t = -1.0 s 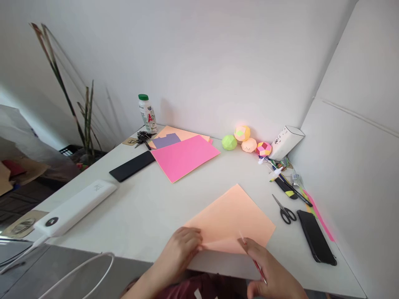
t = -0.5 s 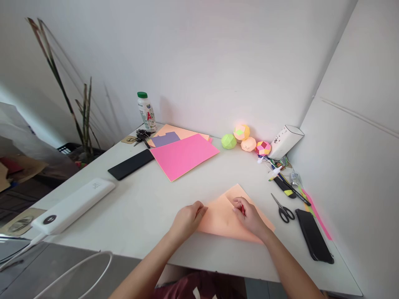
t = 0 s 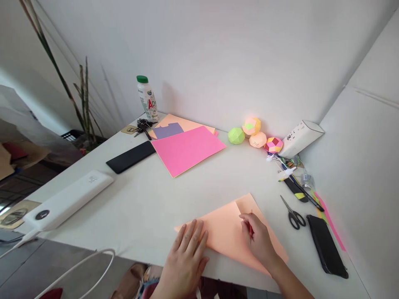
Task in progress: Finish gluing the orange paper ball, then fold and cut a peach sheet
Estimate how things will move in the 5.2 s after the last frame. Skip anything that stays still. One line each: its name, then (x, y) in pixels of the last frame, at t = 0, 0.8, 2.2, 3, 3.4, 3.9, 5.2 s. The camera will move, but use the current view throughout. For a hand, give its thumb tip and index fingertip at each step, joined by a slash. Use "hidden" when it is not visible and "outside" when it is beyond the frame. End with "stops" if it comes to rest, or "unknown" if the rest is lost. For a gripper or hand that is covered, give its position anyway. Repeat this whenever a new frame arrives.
thin red pen refill: (251, 229) (245, 234) (246, 233) (252, 241) (250, 239) stops
left hand: (209, 253)/(210, 232) (203, 263)/(205, 242) (204, 271)/(203, 244) (208, 268)/(207, 239) (208, 267)/(205, 239) (208, 269)/(205, 238) (209, 267)/(203, 234)
right hand: (245, 223)/(240, 220) (246, 227)/(231, 217) (245, 227)/(231, 216) (252, 233)/(240, 220) (254, 234)/(239, 217) (253, 231)/(238, 215) (252, 230)/(239, 214)

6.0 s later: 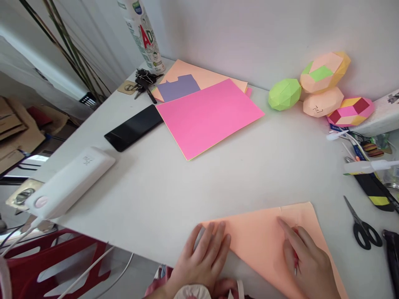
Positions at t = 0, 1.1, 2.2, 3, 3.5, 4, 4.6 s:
thin red pen refill: (295, 256) (297, 257) (292, 252) (291, 250) stops
left hand: (239, 283)/(230, 237) (238, 281)/(227, 235) (235, 272)/(229, 235) stops
right hand: (299, 245)/(281, 218) (294, 244)/(279, 220) (293, 241)/(278, 213) (291, 239)/(279, 211) stops

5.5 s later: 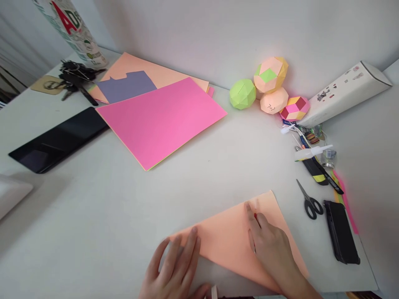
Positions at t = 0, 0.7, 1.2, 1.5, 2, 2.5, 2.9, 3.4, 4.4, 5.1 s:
peach paper sheet: (243, 240) (245, 239) (246, 241) (247, 242) (246, 240) (242, 236) (242, 234) (245, 223) (243, 217) (244, 215)
thin red pen refill: (256, 228) (254, 235) (258, 247) (261, 255) (264, 259) (267, 261) (269, 264) (253, 223) (339, 189) (339, 189)
left hand: (208, 275)/(202, 239) (208, 275)/(202, 238) (198, 274)/(181, 237) (205, 293)/(196, 244) outside/(217, 258) outside/(261, 293) outside (206, 235)/(215, 215) (161, 204)/(179, 197) (163, 207)/(176, 205)
right hand: (259, 225)/(248, 205) (260, 224)/(248, 202) (259, 223)/(247, 203) (258, 222)/(247, 204) (256, 221)/(244, 203) (256, 222)/(244, 201) (257, 222)/(245, 202) (250, 203)/(243, 185) (201, 214)/(195, 204) (185, 211)/(182, 197)

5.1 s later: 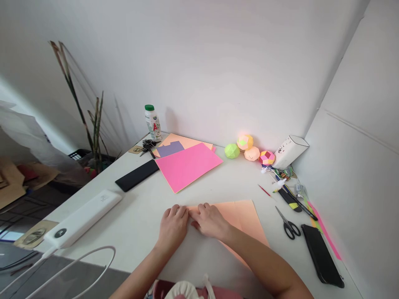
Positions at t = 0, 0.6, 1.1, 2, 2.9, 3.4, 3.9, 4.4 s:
thin red pen refill: (267, 193) (267, 193) (267, 193) (267, 193) (260, 181) (237, 199) (249, 226) (232, 200)
left hand: (180, 217)/(187, 218) (181, 220)/(189, 215) (181, 220)/(188, 212) (188, 214)/(187, 207) (233, 245)/(230, 213) (220, 222)/(228, 216) (222, 222)/(228, 216) (224, 222)/(230, 215)
right hand: (192, 222)/(191, 213) (224, 253)/(221, 244) (265, 286)/(252, 275) (247, 266)/(246, 273) (250, 184)/(247, 183) (236, 202)/(233, 203) (246, 241)/(243, 236) (228, 218)/(222, 210)

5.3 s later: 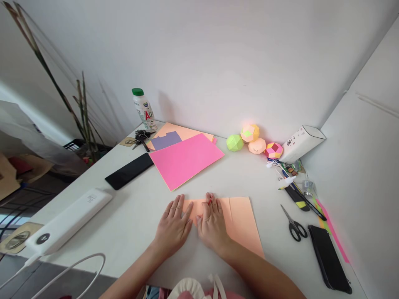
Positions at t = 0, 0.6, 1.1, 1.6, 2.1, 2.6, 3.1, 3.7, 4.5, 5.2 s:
thin red pen refill: (211, 203) (229, 212) (254, 244) (242, 199) (242, 194) stops
left hand: (190, 219)/(193, 204) (225, 215)/(228, 203) (233, 244)/(228, 208) (234, 248)/(229, 210) (235, 244)/(229, 210) (233, 243)/(229, 209) (233, 235)/(228, 210) stops
right hand: (199, 216)/(200, 202) (210, 229)/(218, 205) (235, 259)/(245, 233) (246, 195)/(235, 201) (231, 195)/(237, 199) stops

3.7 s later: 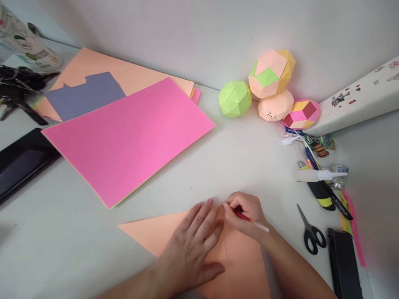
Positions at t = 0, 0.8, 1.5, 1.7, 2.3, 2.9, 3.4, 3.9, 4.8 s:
peach paper sheet: (213, 256) (212, 255) (213, 255) (213, 255) (213, 247) (211, 237) (207, 239) (211, 235) (211, 233)
thin red pen refill: (247, 219) (246, 220) (246, 221) (246, 221) (274, 197) (239, 233) (205, 233) (185, 228) (196, 252)
left hand: (225, 269)/(222, 222) (226, 267)/(222, 219) (226, 267)/(222, 220) (226, 267)/(222, 220) (221, 263)/(219, 218) (204, 224)/(218, 209) (158, 231)/(174, 210) (161, 229)/(172, 202) (166, 223)/(174, 197)
right hand: (227, 205)/(236, 216) (227, 206)/(237, 216) (227, 206)/(235, 217) (226, 206)/(235, 216) (260, 178)/(263, 188) (240, 223)/(230, 210) (211, 230)/(198, 237) (185, 233)/(174, 223) (201, 248)/(189, 246)

